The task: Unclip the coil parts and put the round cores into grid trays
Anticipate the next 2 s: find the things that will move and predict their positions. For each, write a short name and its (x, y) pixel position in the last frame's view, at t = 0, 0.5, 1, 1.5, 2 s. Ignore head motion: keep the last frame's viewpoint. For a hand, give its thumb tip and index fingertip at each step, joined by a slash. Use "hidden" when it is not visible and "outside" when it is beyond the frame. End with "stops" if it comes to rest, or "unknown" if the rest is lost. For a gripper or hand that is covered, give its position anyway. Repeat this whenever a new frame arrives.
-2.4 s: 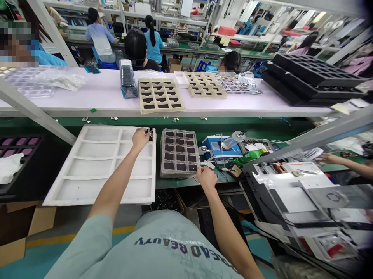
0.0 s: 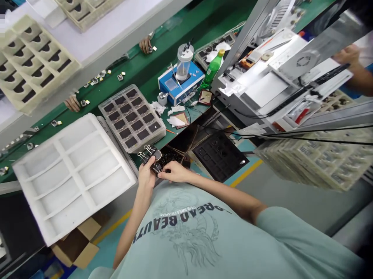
bunch of round coil parts with black binder clips: (152, 159) (156, 164) (165, 168) (160, 172) (180, 154)
left hand: (155, 157)/(152, 156) (158, 165)/(150, 159) (171, 174)/(165, 159) (160, 173)/(157, 169) (179, 150)/(181, 151)
right hand: (159, 176)/(165, 181) (162, 157)/(161, 155) (165, 161)/(162, 159) (163, 165)/(163, 159) (184, 151)/(186, 145)

